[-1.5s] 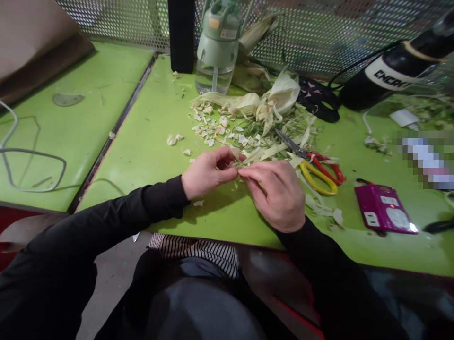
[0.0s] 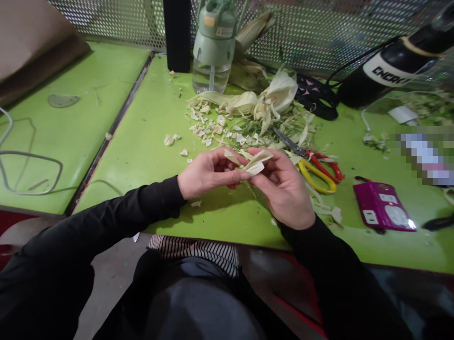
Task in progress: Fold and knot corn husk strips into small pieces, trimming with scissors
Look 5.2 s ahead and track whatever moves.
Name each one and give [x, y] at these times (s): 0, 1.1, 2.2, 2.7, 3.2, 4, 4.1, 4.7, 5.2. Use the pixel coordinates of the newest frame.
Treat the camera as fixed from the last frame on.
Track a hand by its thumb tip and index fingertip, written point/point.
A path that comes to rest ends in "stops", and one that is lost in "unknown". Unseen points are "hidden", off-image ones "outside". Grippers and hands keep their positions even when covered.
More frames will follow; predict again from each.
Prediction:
knotted corn husk strip: [250, 164] [245, 170] [241, 165] [246, 163] [244, 176] [239, 176] [235, 179] [245, 177] [242, 176]
left hand: [257, 180]/[244, 168] [242, 176]/[238, 172] [245, 173]/[238, 165] [244, 163]/[237, 173] [245, 172]/[239, 178] [248, 180]/[239, 184] [252, 180]/[238, 184] [250, 181]/[244, 180] [243, 182]/[239, 177]
right hand: [247, 173]/[247, 153] [242, 173]/[243, 168] [241, 170]/[242, 168] [244, 172]/[245, 158] [248, 179]/[243, 176] [243, 181]/[234, 178] [241, 183]/[234, 178] [252, 178]/[246, 177] [248, 178]/[244, 179]

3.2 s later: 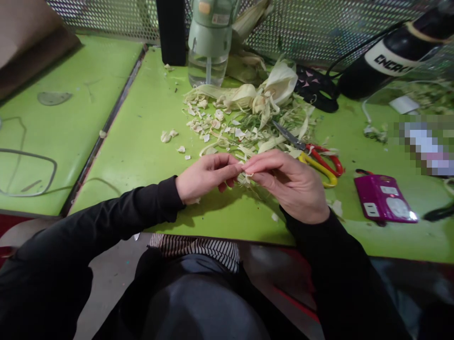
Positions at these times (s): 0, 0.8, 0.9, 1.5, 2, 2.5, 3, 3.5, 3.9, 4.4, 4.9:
knotted corn husk strip: [244, 171] [238, 172] [235, 175] [245, 173] [242, 171] [237, 176] [239, 174] [239, 174] [243, 174] [245, 175] [243, 169]
left hand: [245, 168]/[239, 174] [248, 176]/[239, 180] [252, 176]/[238, 180] [250, 176]/[244, 176] [243, 177]/[238, 173] [239, 177]/[238, 170] [240, 181]/[239, 166] [238, 179]/[239, 166] [242, 177]/[241, 165] [246, 179]/[239, 168] [250, 172]/[236, 169]
right hand: [248, 174]/[242, 172] [243, 177]/[233, 174] [240, 179]/[233, 174] [252, 173]/[246, 172] [248, 173]/[244, 174] [244, 180]/[238, 182] [247, 176]/[239, 178] [247, 178]/[240, 178] [250, 169]/[249, 173] [251, 173]/[248, 178] [249, 169]/[245, 171]

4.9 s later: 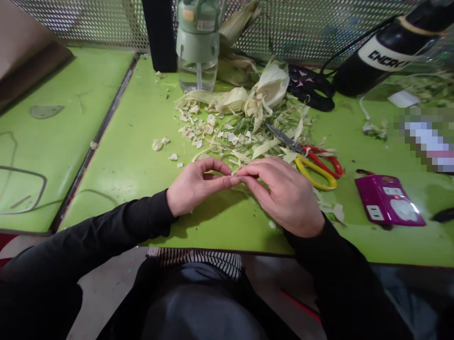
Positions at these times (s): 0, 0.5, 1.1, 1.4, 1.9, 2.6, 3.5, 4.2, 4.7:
right hand: [240, 176]/[237, 177] [238, 179]/[236, 182] [240, 177]/[231, 175] [241, 175]/[237, 176] [239, 176]/[232, 178] [239, 178]/[233, 179] [244, 178]/[242, 182] [242, 174]/[248, 180] [241, 176]/[251, 178]

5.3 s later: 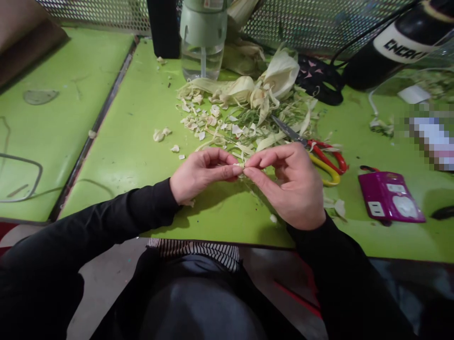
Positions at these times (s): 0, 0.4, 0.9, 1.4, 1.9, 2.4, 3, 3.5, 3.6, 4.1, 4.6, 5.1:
knotted corn husk strip: [242, 169] [249, 167] [249, 170] [255, 173] [256, 175] [242, 165] [238, 151] [243, 160] [244, 162] [240, 170] [243, 178] [244, 179]
left hand: [251, 169]/[236, 168] [251, 168]/[232, 167] [252, 173]/[232, 170] [260, 177]/[235, 172] [258, 176]/[231, 172] [253, 178]/[241, 163] [243, 159]/[235, 145] [247, 165]/[240, 153] [247, 166]/[241, 154] [251, 178]/[240, 169] [245, 194]/[246, 177] [245, 186]/[237, 174]
right hand: [247, 168]/[257, 162] [257, 156]/[256, 160] [256, 160]/[251, 161] [265, 157]/[261, 160] [275, 156]/[270, 161] [250, 169]/[254, 161] [234, 167]/[237, 171] [239, 180]/[247, 201] [237, 182]/[243, 202] [245, 164]/[242, 166] [250, 161]/[249, 162] [242, 166]/[237, 163]

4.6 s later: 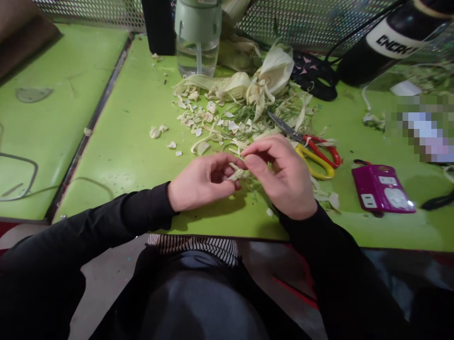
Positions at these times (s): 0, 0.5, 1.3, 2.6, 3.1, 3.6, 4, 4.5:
knotted corn husk strip: [240, 173] [241, 174] [241, 168] [241, 159] [239, 167] [238, 164] [237, 173] [241, 161]
left hand: [242, 189]/[243, 172] [242, 181]/[234, 170] [243, 180]/[239, 163] [243, 171]/[251, 156] [239, 172]/[246, 162] [234, 168]/[242, 156] [232, 172]/[247, 167] [241, 166]/[231, 154]
right hand: [246, 156]/[245, 157] [238, 161]/[234, 158] [243, 162]/[239, 163] [254, 156]/[254, 156] [241, 175]/[248, 189] [240, 169]/[242, 174] [236, 183]/[240, 201] [244, 162]/[246, 171]

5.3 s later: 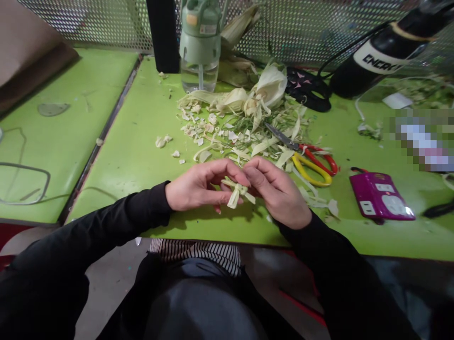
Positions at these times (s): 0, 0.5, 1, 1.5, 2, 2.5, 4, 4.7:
knotted corn husk strip: [238, 189] [237, 194] [232, 181] [236, 187] [238, 188] [237, 171] [235, 173] [226, 173]
left hand: [246, 201]/[242, 186] [248, 204]/[242, 194] [229, 179]/[244, 171] [233, 186]/[244, 184] [236, 192]/[243, 185] [228, 171]/[240, 140] [229, 174]/[245, 163] [233, 183]/[234, 169]
right hand: [243, 169]/[246, 183] [245, 166]/[249, 180] [238, 177]/[243, 193] [239, 183]/[251, 196] [246, 194]/[263, 208] [250, 169]/[253, 179] [234, 179]/[242, 195] [231, 182]/[241, 197]

